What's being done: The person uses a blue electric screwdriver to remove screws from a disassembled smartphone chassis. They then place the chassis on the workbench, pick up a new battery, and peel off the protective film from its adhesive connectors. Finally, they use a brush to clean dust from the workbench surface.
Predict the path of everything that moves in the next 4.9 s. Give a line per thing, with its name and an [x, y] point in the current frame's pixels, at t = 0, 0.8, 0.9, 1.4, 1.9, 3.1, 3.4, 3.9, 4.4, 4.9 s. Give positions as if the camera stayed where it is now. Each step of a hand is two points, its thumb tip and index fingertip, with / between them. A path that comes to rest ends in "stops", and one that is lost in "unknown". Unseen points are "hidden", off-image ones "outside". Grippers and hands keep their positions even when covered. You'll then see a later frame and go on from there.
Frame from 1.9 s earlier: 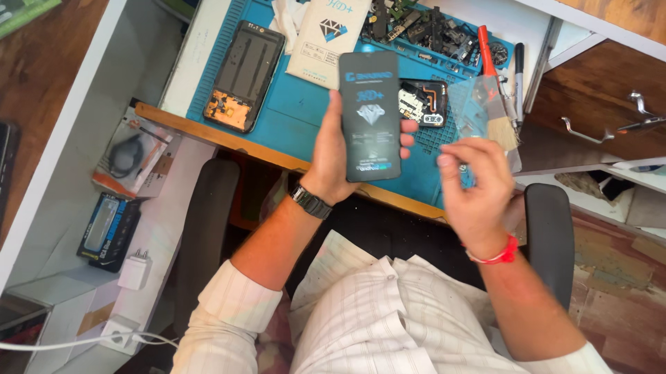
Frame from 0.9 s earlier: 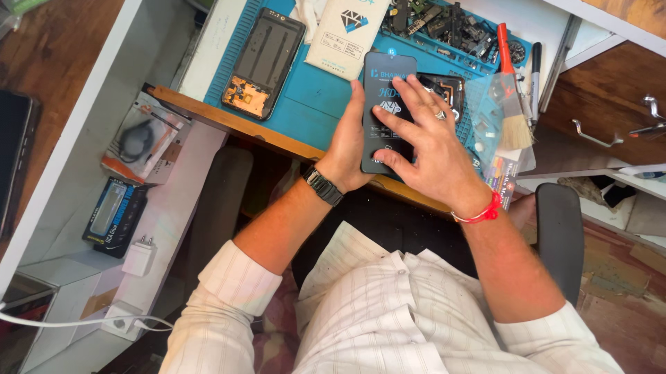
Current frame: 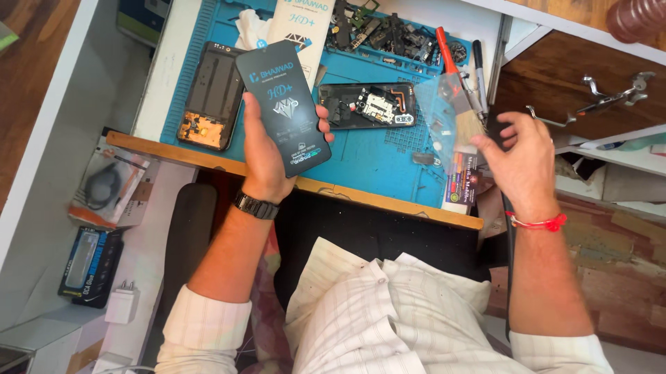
smartphone with printed screen protector: [283, 108] [281, 106] [279, 105] [265, 104] [246, 102] [250, 100] [248, 100] [245, 105] [245, 102] [252, 95]
white screen protector envelope: [300, 33] [300, 33] [300, 33] [300, 33] [300, 33] [300, 33] [300, 33] [301, 20] [577, 126] hidden
left hand: [241, 93]/[303, 92] [239, 91]/[303, 90] [237, 91]/[301, 88] [220, 95]/[286, 88] [201, 96]/[264, 81] [204, 91]/[268, 77] [200, 93]/[264, 77] [196, 100]/[258, 78] [199, 97]/[258, 77] [204, 88]/[265, 73]
right hand: [477, 139]/[500, 120] [531, 135]/[511, 140] [486, 144]/[484, 139] [424, 134]/[422, 121] [383, 141]/[374, 77] outside [388, 77]/[386, 60] [324, 35]/[309, 22] [585, 126]/[590, 130] [480, 89]/[491, 77]

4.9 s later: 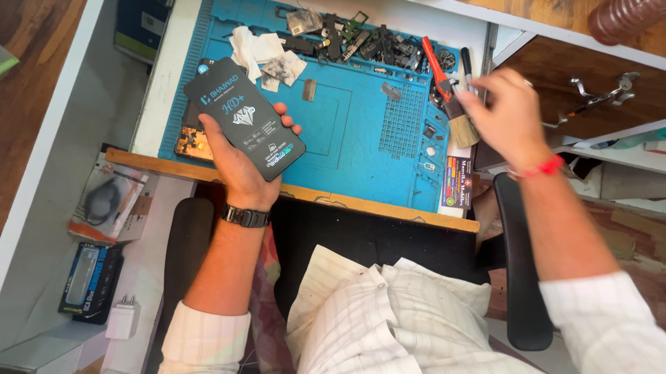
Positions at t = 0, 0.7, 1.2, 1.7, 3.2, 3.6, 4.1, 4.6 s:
smartphone with printed screen protector: [245, 118] [168, 121] [142, 128] [147, 130] [178, 122] [178, 126] [186, 119] [186, 119]
red-handled brush: [448, 96] [443, 82] [321, 133] [378, 136] [376, 125] [393, 114] [379, 107] [424, 123]
left hand: [198, 114]/[256, 96] [115, 135]/[190, 102] [86, 150]/[160, 107] [91, 149]/[159, 104] [118, 132]/[193, 100] [123, 135]/[197, 104] [126, 127]/[204, 99] [128, 129]/[205, 99]
right hand: [466, 98]/[476, 87] [429, 93]/[427, 71] [316, 132]/[319, 143] [348, 119]/[356, 142] [383, 70]/[375, 105] [392, 84]/[386, 109] [387, 94]/[386, 113] [419, 136]/[420, 136]

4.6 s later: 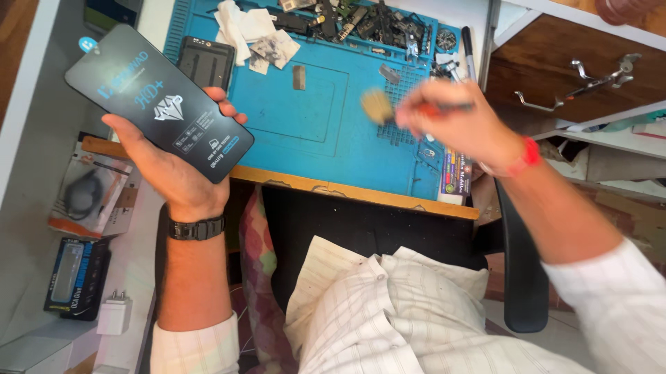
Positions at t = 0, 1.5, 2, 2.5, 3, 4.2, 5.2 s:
red-handled brush: [416, 108] [456, 72] [422, 101] [354, 110] [351, 151] [457, 137] [466, 140]
left hand: [93, 115]/[180, 82] [92, 122]/[181, 89] [89, 123]/[181, 90] [98, 122]/[191, 96] [91, 125]/[181, 94] [96, 126]/[188, 98] [98, 126]/[188, 98]
right hand: [411, 121]/[411, 121] [477, 24]/[452, 68] [430, 36]/[423, 80] [369, 92]/[369, 117] [351, 152]/[343, 158] [434, 149]/[456, 161] [438, 160]/[443, 168]

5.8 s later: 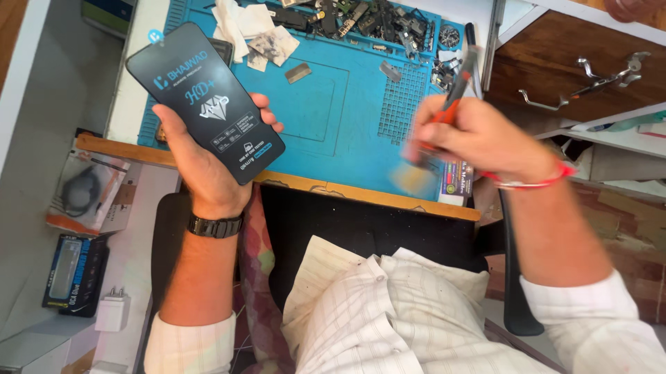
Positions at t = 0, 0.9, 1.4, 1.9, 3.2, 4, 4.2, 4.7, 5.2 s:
smartphone with printed screen protector: [206, 104] [208, 103] [202, 101] [206, 105] [220, 99] stops
red-handled brush: [442, 123] [407, 115] [389, 126] [449, 148] [462, 170] [533, 152] [520, 145] [489, 159] [575, 130]
colorful business card: [457, 179] [457, 179] [457, 179] [457, 179] [457, 179] [457, 179] [457, 179] [474, 170] [532, 128]
left hand: [148, 106]/[229, 86] [146, 102]/[231, 85] [143, 102]/[226, 80] [149, 107]/[229, 86] [161, 95]/[240, 83] [166, 99]/[240, 82] stops
right hand: [418, 141]/[417, 149] [389, 137]/[388, 138] [383, 144]/[388, 149] [429, 132]/[435, 145] [431, 175]/[440, 170] [500, 162]/[498, 164] [495, 149]/[497, 141] [473, 165]/[485, 150] [567, 135]/[584, 130]

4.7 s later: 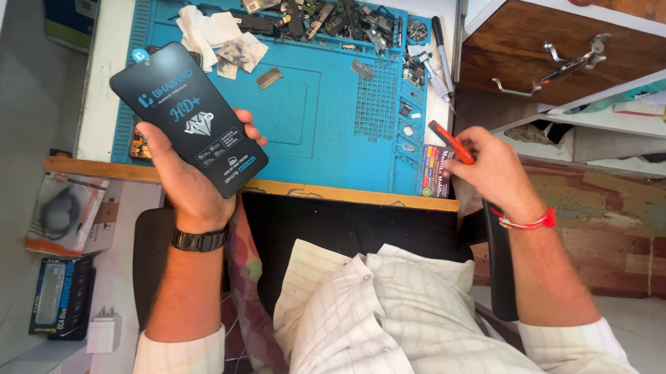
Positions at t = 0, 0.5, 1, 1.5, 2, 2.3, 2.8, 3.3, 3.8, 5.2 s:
smartphone with printed screen protector: [190, 119] [186, 121] [187, 121] [182, 122] [183, 121] [184, 123] [195, 123] [220, 123] [219, 124] [267, 123]
red-handled brush: [463, 155] [539, 121] [483, 125] [516, 130] [431, 160] [406, 151] [521, 152] [451, 77] [449, 67] [385, 93]
colorful business card: [436, 171] [483, 127] hidden hidden hidden hidden hidden hidden hidden hidden
silver-blue precision screwdriver: [438, 85] [438, 85] [438, 85] [438, 85] [438, 85] [438, 85] [438, 85] [435, 73] [433, 64] [446, 60]
left hand: [129, 125]/[207, 103] [127, 128]/[205, 103] [124, 124]/[207, 102] [117, 125]/[202, 104] [121, 125]/[205, 104] [122, 127]/[206, 105] [136, 127]/[213, 102] [165, 118]/[240, 105] [166, 117]/[241, 106] [223, 104]/[292, 104]
right hand: [448, 163]/[459, 147] [533, 126]/[548, 120] [468, 130]/[468, 113] [492, 141]/[490, 146] [429, 155]/[427, 159] [396, 156]/[407, 159] [487, 155]/[495, 161] [435, 87]/[453, 72] [438, 77]/[451, 77] [385, 102]/[386, 66]

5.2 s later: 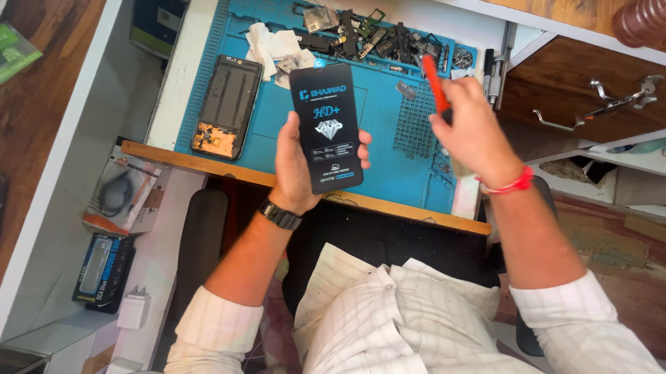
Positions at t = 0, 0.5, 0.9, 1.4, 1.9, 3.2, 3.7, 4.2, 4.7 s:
smartphone with printed screen protector: [327, 129] [370, 139] [376, 144] [377, 144] [377, 147] [390, 165] [390, 166] [386, 162] [361, 135]
red-handled brush: [442, 109] [419, 114] [443, 119] stops
left hand: [291, 108]/[351, 114] [334, 117]/[390, 125] [343, 119]/[398, 133] [344, 120]/[392, 120] [339, 122]/[392, 125] [356, 133]/[409, 158] [355, 134]/[408, 160] [353, 131]/[407, 155] [325, 109]/[383, 121]
right hand: [435, 119]/[439, 86] [426, 123]/[423, 114] [431, 134]/[428, 124] [352, 201]/[372, 132] [355, 197]/[371, 135] [410, 140]/[409, 128] [411, 139]/[411, 129] [418, 161]/[418, 151] [461, 185]/[455, 170]

